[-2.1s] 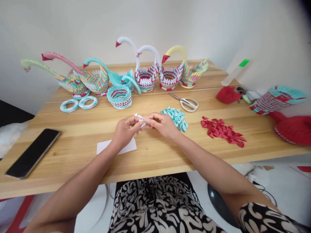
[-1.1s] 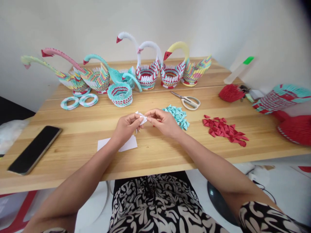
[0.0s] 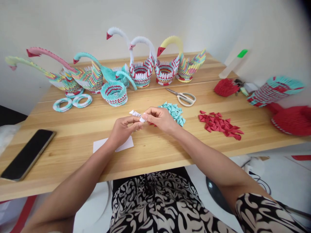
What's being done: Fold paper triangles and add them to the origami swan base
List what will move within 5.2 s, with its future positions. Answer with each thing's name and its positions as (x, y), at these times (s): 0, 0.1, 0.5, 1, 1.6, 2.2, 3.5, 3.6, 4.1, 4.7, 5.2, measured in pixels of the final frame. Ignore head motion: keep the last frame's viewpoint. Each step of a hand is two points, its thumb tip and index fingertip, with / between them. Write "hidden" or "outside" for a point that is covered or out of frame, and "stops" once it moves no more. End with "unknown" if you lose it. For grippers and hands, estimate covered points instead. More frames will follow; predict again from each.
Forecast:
left hand: (143, 123)/(142, 127) (144, 123)/(142, 127) (143, 122)/(139, 127) (142, 122)/(141, 125) (142, 122)/(141, 122) (139, 118)/(137, 125) (141, 122)/(141, 125) (142, 122)/(139, 127) (140, 119)/(138, 124) (139, 118)/(134, 127) (140, 120)/(139, 125)
right hand: (141, 116)/(144, 119) (141, 116)/(143, 119) (141, 117)/(144, 122) (141, 115)/(147, 122) (141, 116)/(146, 123) (147, 110)/(142, 110) (141, 119)/(142, 115) (141, 118)/(142, 116) (143, 116)/(143, 114) (142, 119)/(141, 120) (141, 118)/(144, 117)

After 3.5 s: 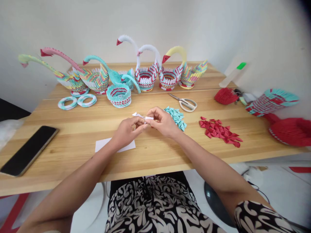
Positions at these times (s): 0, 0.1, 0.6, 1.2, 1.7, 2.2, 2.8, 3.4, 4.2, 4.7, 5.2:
small folded white paper piece: (149, 118) (148, 120) (145, 118) (142, 120) (143, 120) (143, 118) (144, 116) (144, 120) stops
right hand: (145, 121)/(146, 117) (145, 120)/(146, 118) (147, 118)/(147, 117) (146, 121)/(145, 122) (145, 120)/(147, 119) (147, 117)/(145, 114) (149, 117)/(146, 112) (145, 120)/(147, 123) stops

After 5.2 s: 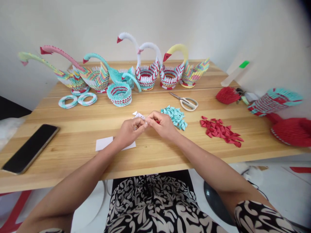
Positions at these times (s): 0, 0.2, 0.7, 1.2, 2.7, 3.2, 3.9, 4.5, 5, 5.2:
left hand: (147, 124)/(143, 130) (148, 123)/(143, 132) (143, 119)/(141, 127) (144, 121)/(144, 122) (143, 120)/(144, 118) (143, 119)/(143, 119) (143, 119)/(144, 121) (142, 121)/(146, 115) (142, 119)/(141, 111) (141, 120)/(143, 112)
right hand: (146, 119)/(147, 123) (146, 118)/(149, 122) (149, 113)/(147, 117) (147, 115)/(146, 119) (146, 118)/(142, 116) (147, 117)/(143, 116) (145, 119)/(143, 117) (146, 120)/(144, 118) (144, 120)/(141, 117) (144, 120)/(142, 117)

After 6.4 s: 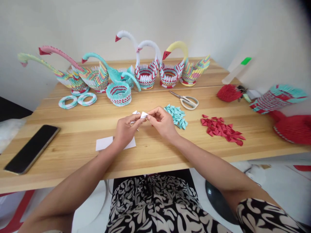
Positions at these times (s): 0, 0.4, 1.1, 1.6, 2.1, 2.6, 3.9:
left hand: (146, 119)/(146, 117) (143, 119)/(144, 122) (142, 118)/(143, 124) (144, 120)/(143, 124) (144, 120)/(143, 123) (146, 121)/(143, 122) (144, 118)/(142, 121)
right hand: (147, 116)/(149, 115) (145, 121)/(141, 113) (144, 117)/(146, 118) (144, 118)/(144, 120) (145, 117)/(145, 119) (144, 117)/(145, 119) (144, 117)/(144, 116)

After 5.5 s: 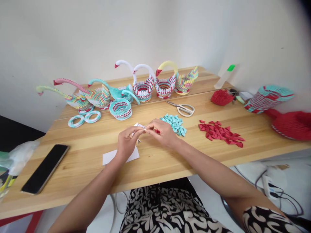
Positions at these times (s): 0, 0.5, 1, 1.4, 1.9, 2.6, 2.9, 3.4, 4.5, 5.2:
small folded white paper piece: (144, 129) (142, 128) (133, 123) (132, 122) (133, 124) (133, 124) (133, 124) (131, 124) (133, 125) (134, 125)
cream-handled scissors: (181, 109) (181, 109) (179, 109) (173, 106) (157, 138) (157, 137) (156, 137) (154, 135) (158, 139) (158, 139)
left hand: (143, 130)/(144, 132) (143, 129)/(145, 129) (132, 123)/(133, 120) (130, 121)/(132, 121) (131, 123)/(133, 121) stops
right hand: (146, 130)/(145, 131) (144, 132)/(142, 133) (185, 111)/(181, 109) (180, 116)/(174, 106) (166, 143)/(156, 134) (166, 142)/(157, 135) (165, 143)/(157, 134) (162, 141)/(154, 134) (159, 140)/(152, 135) (160, 141)/(152, 135)

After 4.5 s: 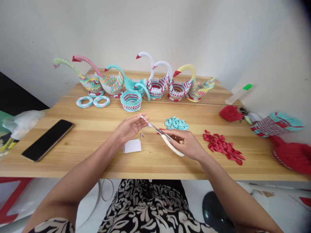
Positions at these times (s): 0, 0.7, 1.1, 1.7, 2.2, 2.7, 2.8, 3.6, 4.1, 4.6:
cream-handled scissors: (165, 137) (165, 137) (166, 137) (164, 135) (162, 131) (160, 129) (160, 129) (161, 129) (159, 132) (160, 132)
right hand: (167, 139)/(160, 132) (167, 139)/(160, 132) (168, 139)/(161, 132) (166, 138)/(161, 131) (164, 135)/(160, 128) (162, 133)/(157, 127) (162, 134)/(157, 127) (163, 134)/(158, 128) (161, 135)/(156, 128) (162, 136)/(156, 130)

